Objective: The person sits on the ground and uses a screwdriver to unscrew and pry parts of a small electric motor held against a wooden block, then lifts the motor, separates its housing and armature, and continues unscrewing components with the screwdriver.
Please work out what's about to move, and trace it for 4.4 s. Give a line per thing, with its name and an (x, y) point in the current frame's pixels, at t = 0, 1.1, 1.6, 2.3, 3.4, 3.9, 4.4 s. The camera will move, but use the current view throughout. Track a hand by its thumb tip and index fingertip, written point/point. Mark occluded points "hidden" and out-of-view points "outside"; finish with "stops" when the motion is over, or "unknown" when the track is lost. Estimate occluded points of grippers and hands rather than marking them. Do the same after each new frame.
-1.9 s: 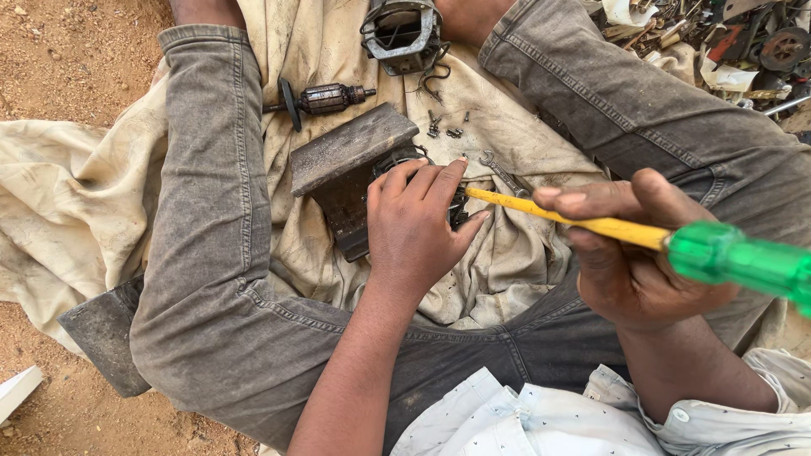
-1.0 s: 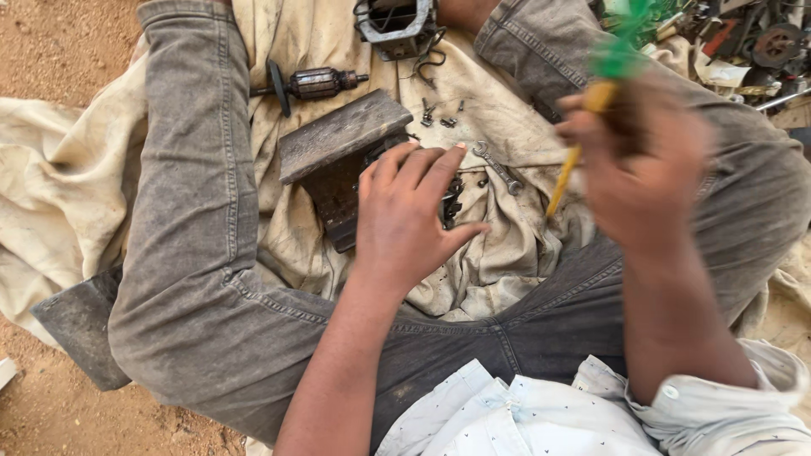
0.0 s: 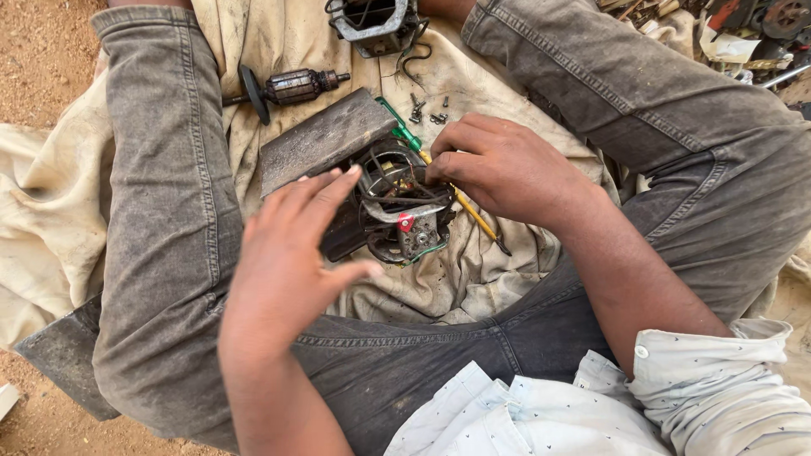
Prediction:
motor stator body with wires: (403, 203) (416, 204) (406, 198) (459, 210) (382, 225) (360, 236) (350, 229)
pronged metal motor end housing: hidden hidden (378, 192) (409, 206) (355, 212) (361, 254) (368, 249)
left hand: (377, 273)/(349, 167) (387, 191)/(388, 159) (354, 136)/(342, 101) (308, 114)/(304, 110) (294, 103)/(313, 120) (322, 145)/(317, 106) (383, 293)/(326, 218)
right hand: (446, 184)/(434, 172) (482, 185)/(454, 116) (416, 213)/(414, 161) (461, 227)/(469, 157) (397, 240)/(398, 148) (389, 247)/(358, 178) (386, 244)/(349, 194)

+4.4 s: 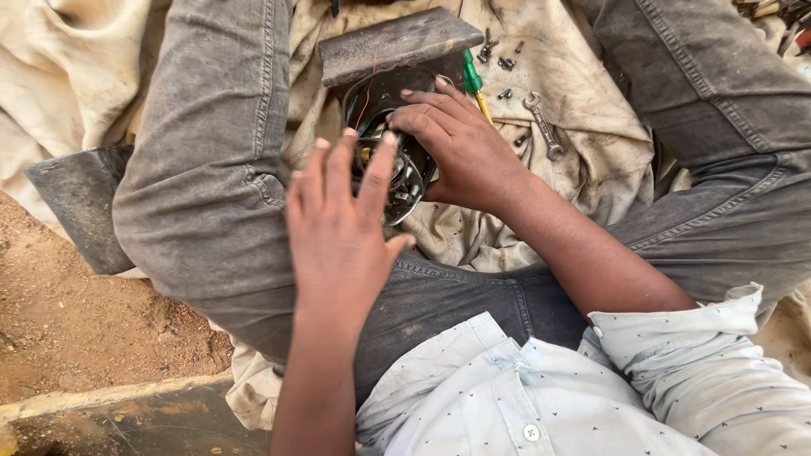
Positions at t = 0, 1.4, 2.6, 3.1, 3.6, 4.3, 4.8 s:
motor stator body with wires: (390, 158) (475, 194) (458, 233) stops
pronged metal motor end housing: (398, 187) (560, 140) (478, 30) (491, 12) (497, 2) (476, 28) (466, 24)
motor armature with fan: hidden (677, 96) (529, 45) (581, 14) outside outside outside
left hand: (406, 231)/(380, 132) (475, 236)/(445, 163) (394, 73)/(371, 47) (398, 79)/(377, 54) (387, 72)/(371, 49) (404, 71)/(382, 45) (377, 67)/(380, 42)
right hand: (415, 188)/(396, 124) (647, 119)/(595, 87) (490, 100)/(568, 1) (505, 92)/outside (503, 71)/outside (485, 57)/outside (477, 68)/outside

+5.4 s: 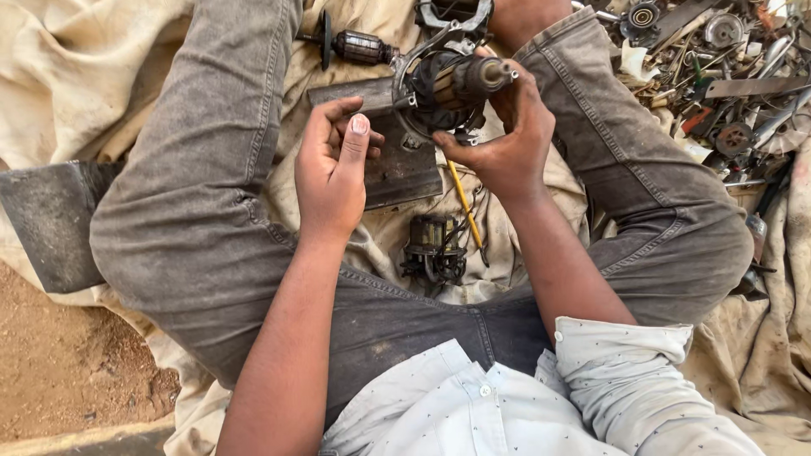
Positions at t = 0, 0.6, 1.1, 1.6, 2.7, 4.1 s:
pronged metal motor end housing: (431, 95) (424, 128) (436, 164) (412, 186) (437, 175) (486, 132)
motor armature with fan: (464, 81) (420, 118) (344, 69) stops
left hand: (363, 119)/(364, 104) (273, 103)/(275, 80) (374, 224)/(365, 94) (356, 189)/(396, 103) (452, 252)/(430, 145) (377, 128)/(364, 98)
right hand: (433, 133)/(492, 58) (482, 112)/(430, 115) (508, 113)/(416, 152) (424, 250)/(445, 159) (492, 148)/(420, 157) (437, 275)/(438, 250)

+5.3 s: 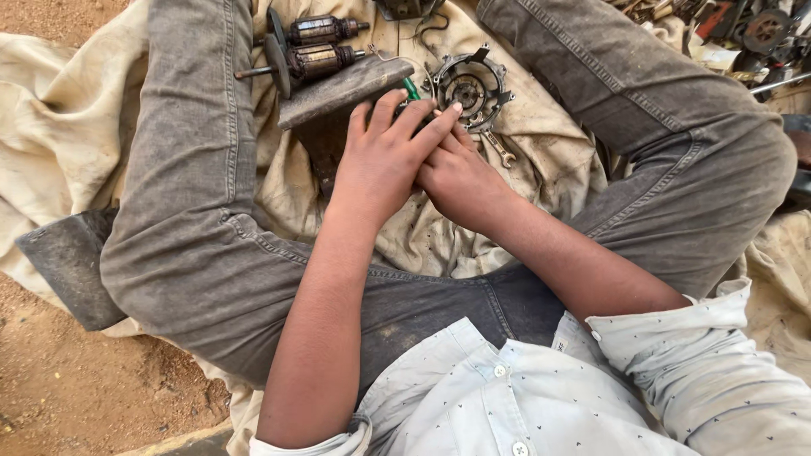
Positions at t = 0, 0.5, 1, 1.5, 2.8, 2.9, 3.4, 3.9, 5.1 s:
green-handled yellow screwdriver: (412, 90) (412, 90) (449, 138) (527, 93) (564, 114) (561, 115) (551, 112) (553, 113) (573, 129)
motor stator body with wires: (412, 133) (413, 145) (411, 139) (414, 144) (425, 140) (425, 141) (428, 137) (427, 137) (434, 126)
left hand: (412, 163)/(451, 109) (425, 190)/(419, 105) (435, 196)/(410, 92) (440, 199)/(433, 101) (454, 179)/(450, 103) (456, 181)/(450, 102) (468, 176)/(453, 87) (464, 171)/(453, 76) (470, 159)/(436, 76)
right hand: (424, 179)/(408, 158) (477, 177)/(498, 171) (458, 167)/(458, 156) (543, 131)/(538, 83) outside/(746, 133) outside/(744, 132) outside/(735, 127) outside/(729, 137) outside/(747, 196)

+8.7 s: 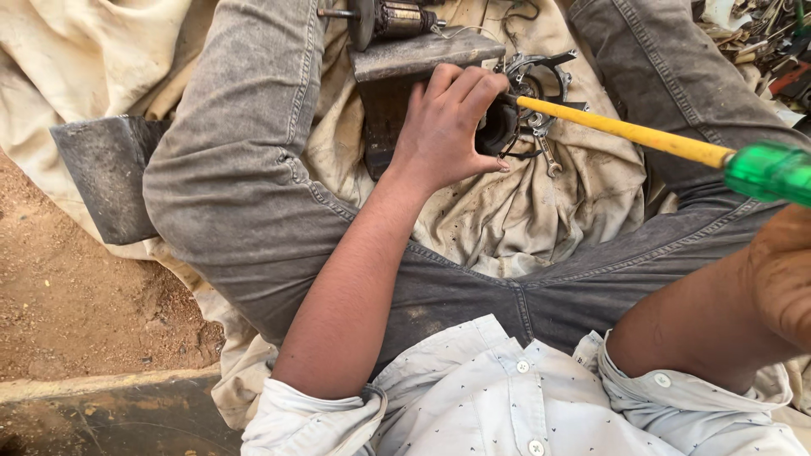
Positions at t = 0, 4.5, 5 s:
motor stator body with wires: (492, 123) (506, 118) (507, 118)
left hand: (507, 172)/(506, 83) (522, 161)/(523, 64) (521, 163)/(522, 68)

